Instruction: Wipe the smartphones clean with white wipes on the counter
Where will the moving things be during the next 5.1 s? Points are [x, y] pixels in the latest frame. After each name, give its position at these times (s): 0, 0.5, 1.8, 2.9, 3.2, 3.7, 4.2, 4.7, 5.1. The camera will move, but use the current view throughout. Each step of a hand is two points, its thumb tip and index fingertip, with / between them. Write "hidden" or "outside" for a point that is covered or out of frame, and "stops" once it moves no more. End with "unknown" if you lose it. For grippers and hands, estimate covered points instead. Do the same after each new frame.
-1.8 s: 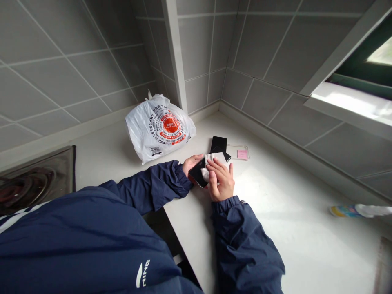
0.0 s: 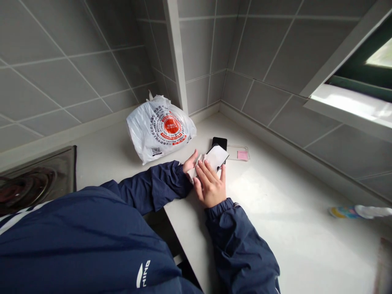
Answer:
white wipe: [197, 171] [219, 163] [220, 163] [206, 165] [220, 164] [206, 166] [219, 164] [215, 165] [212, 165]
left hand: [197, 151]/[219, 163] [202, 157]/[221, 159] [205, 161]/[221, 167] unknown
right hand: [195, 178]/[195, 166] [213, 171]/[216, 156] [212, 173]/[212, 159] [197, 180]/[194, 169] [217, 170]/[216, 157] [201, 178]/[199, 166] [218, 170]/[217, 158] [211, 173]/[206, 163] [208, 174]/[203, 167]

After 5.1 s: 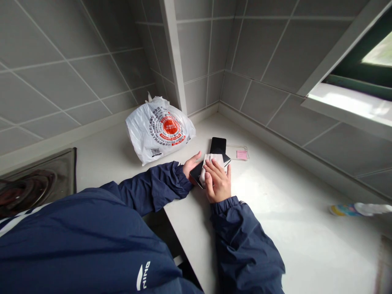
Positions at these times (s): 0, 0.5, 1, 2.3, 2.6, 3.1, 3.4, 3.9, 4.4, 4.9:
white-backed smartphone: [209, 170] [209, 170] [211, 170] [207, 156] [207, 155] [217, 151] [224, 148] [227, 154] [218, 157] [223, 162]
white wipe: [211, 165] [216, 165] [210, 165] [209, 163] [211, 163] [224, 174] [226, 175] [228, 178] [239, 172] [249, 165]
left hand: [201, 154]/[220, 161] [201, 153]/[220, 161] [203, 156]/[219, 164] [199, 151]/[218, 160] [200, 150]/[216, 157] [207, 156]/[208, 144] [206, 145]/[213, 141] [216, 144]/[239, 147] [209, 147]/[230, 152] [216, 150]/[236, 161]
right hand: [208, 174]/[203, 166] [210, 172]/[208, 162] [205, 175]/[202, 162] [202, 177]/[199, 169] [204, 177]/[202, 166] [221, 169]/[224, 163] [226, 166]/[226, 168] [228, 163]/[229, 163] [241, 164]/[243, 164] [258, 161]/[255, 156]

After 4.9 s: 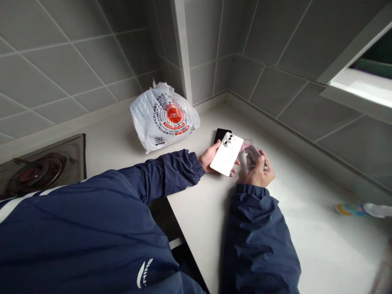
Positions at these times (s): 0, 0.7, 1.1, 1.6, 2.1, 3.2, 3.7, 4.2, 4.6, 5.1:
white-backed smartphone: [227, 154] [226, 155] [225, 153] [226, 155] [227, 154] [225, 155] [226, 156] [228, 157] [228, 163] [227, 156]
white wipe: [254, 158] [232, 148] [230, 148] [237, 148] [227, 146] [228, 147] [226, 146] [225, 151] [237, 150] [226, 148]
left hand: [220, 142]/[240, 153] [220, 143]/[237, 144] [220, 143]/[236, 146] [221, 143]/[238, 146] [218, 140]/[237, 148] [218, 139]/[239, 146] [219, 139]/[239, 147] [218, 140]/[236, 148] [226, 144]/[244, 155] [216, 139]/[236, 150]
right hand: [263, 155]/[260, 150] [223, 158]/[228, 143] [218, 160]/[223, 146] [223, 157]/[231, 143] [216, 156]/[219, 144] [222, 154]/[221, 145] [217, 153]/[220, 142] [210, 155]/[211, 147] [230, 148]/[235, 140] [211, 157]/[213, 146]

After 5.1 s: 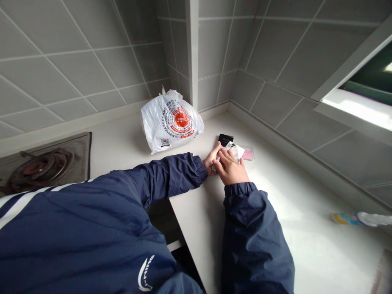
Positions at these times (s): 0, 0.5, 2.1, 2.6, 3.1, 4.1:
white wipe: [228, 153] [232, 154] [232, 154] [216, 172] [224, 163] [217, 167]
right hand: [214, 160]/[216, 151] [221, 157]/[227, 149] [215, 159]/[223, 147] [200, 179]/[208, 161] [208, 167]/[219, 156] [202, 173]/[215, 156]

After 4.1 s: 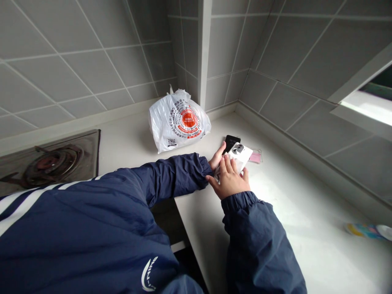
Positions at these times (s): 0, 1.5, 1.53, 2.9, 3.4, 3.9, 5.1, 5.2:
white-backed smartphone: hidden [231, 156] [231, 156] [232, 151] [234, 153] [237, 159] [235, 164] [235, 165]
white wipe: [224, 169] [223, 173] [224, 174] [235, 160] [238, 159] [243, 154] [244, 160] [243, 162]
right hand: [208, 174]/[222, 157] [207, 176]/[222, 157] [209, 175]/[224, 156] [219, 160]/[229, 150] [221, 159]/[233, 149] [228, 157]/[242, 146] [248, 155]/[252, 146] [246, 155]/[252, 146]

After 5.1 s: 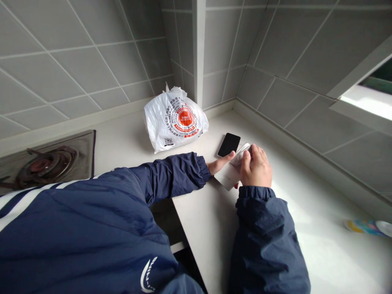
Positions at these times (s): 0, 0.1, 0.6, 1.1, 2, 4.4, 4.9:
white-backed smartphone: [234, 163] [234, 163] [234, 157] [236, 153] [240, 158] hidden [235, 156]
white wipe: [243, 158] [241, 160] [240, 161] [239, 163] [248, 168] [239, 152] [230, 160]
right hand: [246, 153]/[251, 143] [245, 154]/[250, 144] [235, 157]/[242, 148] [242, 159]/[243, 157] [245, 155]/[247, 158] [233, 157]/[233, 153] [221, 170]/[221, 169]

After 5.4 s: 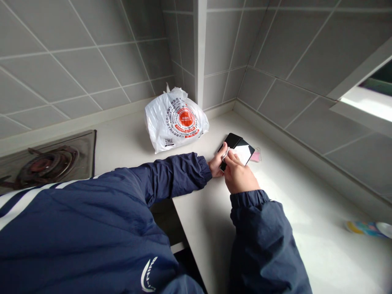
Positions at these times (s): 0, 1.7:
right hand: [227, 167]/[220, 156] [219, 168]/[224, 163]

